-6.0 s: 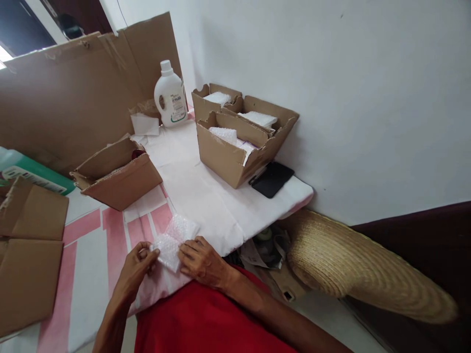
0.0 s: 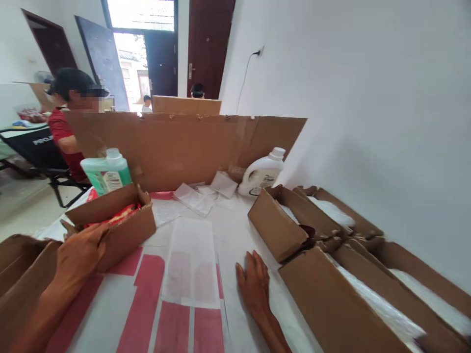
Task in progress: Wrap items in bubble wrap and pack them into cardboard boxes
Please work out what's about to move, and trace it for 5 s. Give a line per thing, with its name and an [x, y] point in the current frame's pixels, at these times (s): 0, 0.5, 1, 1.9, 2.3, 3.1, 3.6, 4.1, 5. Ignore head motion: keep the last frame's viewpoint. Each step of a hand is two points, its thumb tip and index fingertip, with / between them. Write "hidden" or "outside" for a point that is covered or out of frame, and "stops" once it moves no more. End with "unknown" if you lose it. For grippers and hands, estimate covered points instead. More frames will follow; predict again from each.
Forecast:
cardboard box with red snack packets: [112, 227] hidden hidden [198, 258] stops
bubble wrap sheet: [194, 200] [193, 194] [211, 194] outside outside outside outside outside outside
right hand: [239, 262]/[245, 251] [196, 207]/[194, 205] [225, 188]/[220, 189] outside [229, 341]/[228, 344] outside/[261, 338] outside outside outside

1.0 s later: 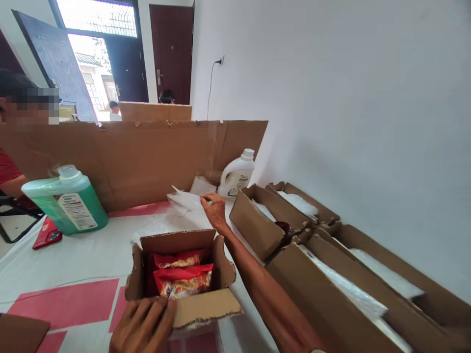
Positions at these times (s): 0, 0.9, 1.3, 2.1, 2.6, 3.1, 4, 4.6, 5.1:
bubble wrap sheet: [189, 205] hidden outside outside outside outside outside outside outside
right hand: [202, 197]/[198, 198] outside outside outside outside outside outside outside outside

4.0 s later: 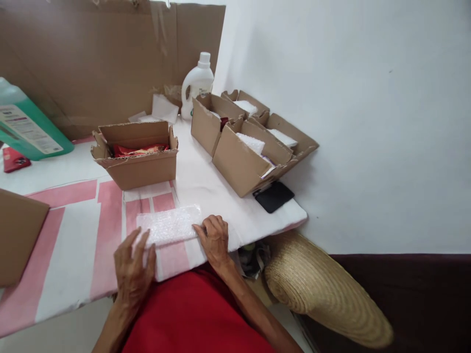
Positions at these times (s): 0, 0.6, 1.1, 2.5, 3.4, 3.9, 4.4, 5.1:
bubble wrap sheet: [169, 227] [167, 225] [169, 224] [179, 230] [179, 231] [180, 218] [178, 221] [145, 152]
left hand: [153, 247]/[149, 230] [168, 255]/[172, 235] [173, 262]/[174, 238] [167, 250]/[164, 249] [169, 244]/[173, 232] [183, 241]/[182, 218] [168, 232]/[180, 218] [130, 151]/[134, 148]
right hand: [195, 224]/[201, 231] [176, 242]/[182, 217] [182, 239]/[180, 240] [201, 244]/[198, 240] [195, 240]/[191, 230] [189, 217]/[187, 206] [187, 228]/[180, 216] [150, 146]/[144, 140]

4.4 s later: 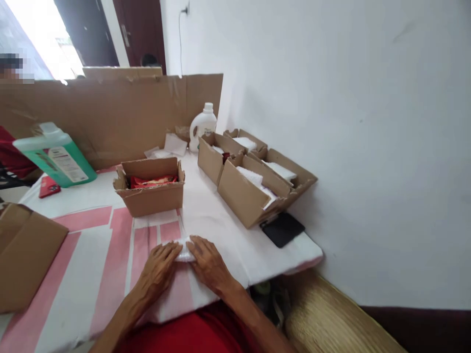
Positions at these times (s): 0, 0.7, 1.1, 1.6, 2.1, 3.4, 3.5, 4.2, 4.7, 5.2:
cardboard box with red snack packets: [151, 187] [151, 187] [151, 187] [144, 185] [157, 188] [228, 197] stops
bubble wrap sheet: [183, 251] [156, 181] [155, 182] [228, 192] stops
long bubble wrap sheet: hidden hidden hidden hidden hidden [136, 174] [136, 174] [136, 170] [128, 168] [129, 250]
left hand: [173, 261]/[184, 247] [145, 182]/[148, 179] [151, 180]/[152, 178] [115, 201]/[121, 196] [128, 201]/[133, 196] [178, 201]/[175, 190] [165, 205]/[160, 194] [132, 176]/[132, 172] [115, 185]/[116, 187] [81, 255]/[83, 265]
right hand: [191, 258]/[185, 244] [162, 178]/[157, 173] [164, 176]/[160, 178] [174, 191]/[172, 177] [188, 212]/[202, 187] unknown

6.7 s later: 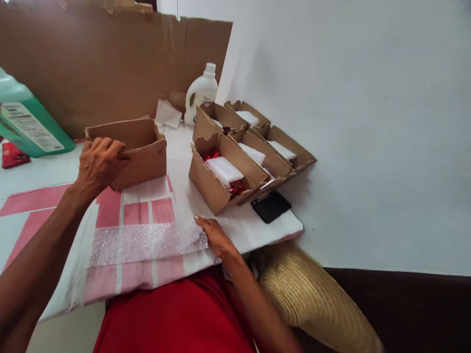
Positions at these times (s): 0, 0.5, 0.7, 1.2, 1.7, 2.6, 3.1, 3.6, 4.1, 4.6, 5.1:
long bubble wrap sheet: [147, 242] [149, 245] [152, 243] [147, 253] [147, 258] [144, 253] [143, 254] [148, 258] [145, 234] [149, 239] [150, 246]
left hand: [128, 152]/[119, 147] [182, 254]/[180, 238] [171, 244]/[176, 239] [169, 249]/[158, 250] [170, 256]/[158, 252] [156, 250]/[160, 247] [157, 252]/[160, 252] [153, 251]/[157, 246] [158, 272]/[160, 248] [116, 250]/[112, 224] [123, 250]/[105, 229]
right hand: [195, 217]/[196, 232] [194, 217]/[194, 232] [194, 216]/[194, 231] [196, 227]/[198, 217] [180, 236]/[181, 239] [178, 248]/[184, 262] [168, 267]/[169, 250] [174, 226]/[172, 232] [178, 202]/[176, 202] [73, 270]/[91, 226] [181, 236]/[190, 206]

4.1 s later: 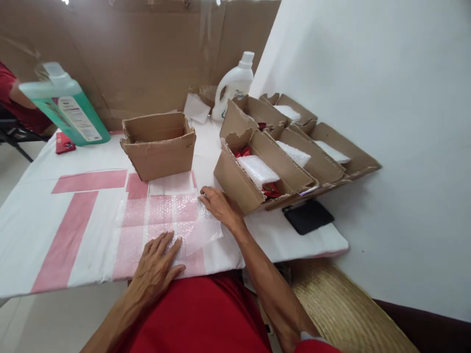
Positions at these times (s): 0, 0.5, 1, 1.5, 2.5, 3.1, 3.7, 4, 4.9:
long bubble wrap sheet: [169, 226] [171, 230] [172, 237] [171, 247] [166, 232] [164, 233] [166, 233] [166, 232] [170, 234]
left hand: [178, 264]/[181, 241] [141, 236]/[139, 211] [147, 237]/[132, 215] [115, 278]/[132, 257] [123, 242]/[119, 241] [172, 251]/[177, 233] [171, 257]/[177, 238] [175, 253]/[180, 233] [129, 266]/[119, 249]
right hand: [201, 198]/[200, 198] [105, 248]/[122, 211] [203, 233]/[214, 203] [220, 278]/[211, 239] [220, 231]/[217, 234] [218, 230]/[218, 236] [157, 269]/[164, 234] [207, 250]/[221, 221] [164, 253]/[161, 247]

